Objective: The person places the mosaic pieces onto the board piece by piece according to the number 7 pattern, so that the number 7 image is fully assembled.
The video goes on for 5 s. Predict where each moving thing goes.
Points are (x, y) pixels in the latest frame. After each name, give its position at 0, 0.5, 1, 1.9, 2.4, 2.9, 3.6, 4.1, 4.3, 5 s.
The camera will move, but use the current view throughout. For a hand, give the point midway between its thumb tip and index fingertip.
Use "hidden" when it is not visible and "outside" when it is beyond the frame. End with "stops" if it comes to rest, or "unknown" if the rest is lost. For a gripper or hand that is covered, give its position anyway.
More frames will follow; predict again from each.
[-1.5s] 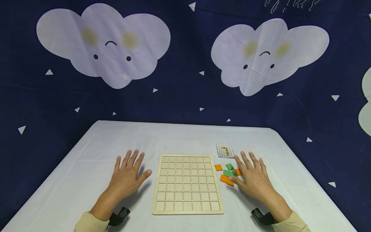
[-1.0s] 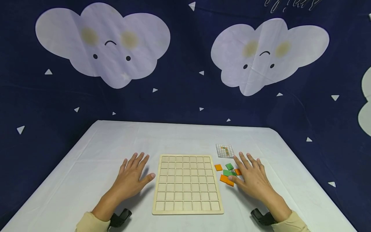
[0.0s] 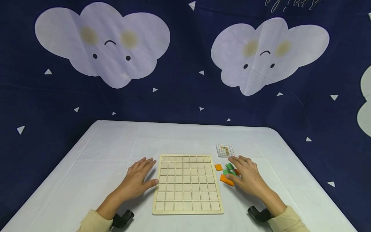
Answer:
orange square tile: (219, 168) (219, 168) (219, 168) (219, 168) (219, 167) (218, 167) (210, 164) (204, 164) (200, 164) (191, 164)
left hand: (157, 171) (158, 173) (159, 176) (160, 178) stops
right hand: (228, 167) (225, 166) (223, 166) (219, 167) (220, 168) (221, 167) (213, 166) (207, 165) (203, 164) (194, 165)

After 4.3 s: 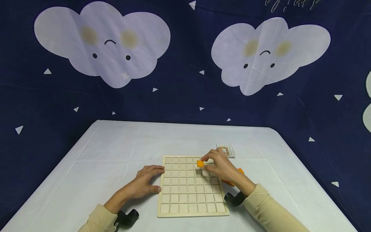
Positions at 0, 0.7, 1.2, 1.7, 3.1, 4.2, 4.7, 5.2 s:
orange square tile: (200, 164) (191, 164) (188, 164) (185, 162) (183, 165) stops
right hand: (203, 165) (194, 165) (190, 164) (187, 163) (184, 166) (184, 166) (187, 165) (199, 162)

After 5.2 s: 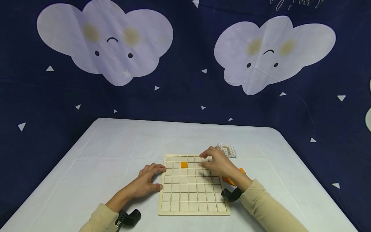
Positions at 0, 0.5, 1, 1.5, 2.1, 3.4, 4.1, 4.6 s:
right hand: (201, 161) (211, 161) (221, 161) (229, 163) (233, 165) (234, 167) (234, 166) (231, 164)

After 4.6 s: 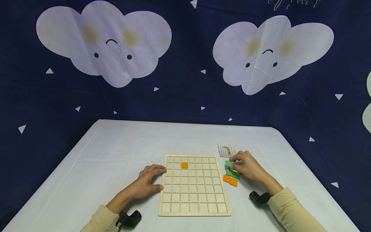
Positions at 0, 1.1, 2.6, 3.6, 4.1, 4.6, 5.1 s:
green square tile: (229, 164) (212, 161) (195, 162) (193, 164) stops
right hand: (231, 165) (213, 163) (196, 163) (194, 165) stops

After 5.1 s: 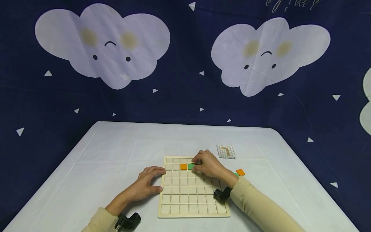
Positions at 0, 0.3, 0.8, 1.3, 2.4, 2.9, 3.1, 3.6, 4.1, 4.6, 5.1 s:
right hand: (192, 167) (194, 166) (204, 163) (216, 167) (231, 180) (234, 184) (235, 185) (236, 185) (236, 185) (236, 184) (232, 179)

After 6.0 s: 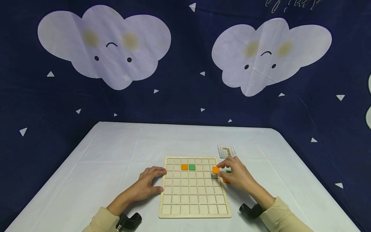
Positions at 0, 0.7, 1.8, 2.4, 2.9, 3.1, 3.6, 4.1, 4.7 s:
orange square tile: (216, 169) (208, 166) (201, 165) (199, 166) stops
right hand: (219, 171) (211, 167) (203, 165) (201, 166) (201, 167) (201, 167) (201, 167) (201, 168) (202, 165)

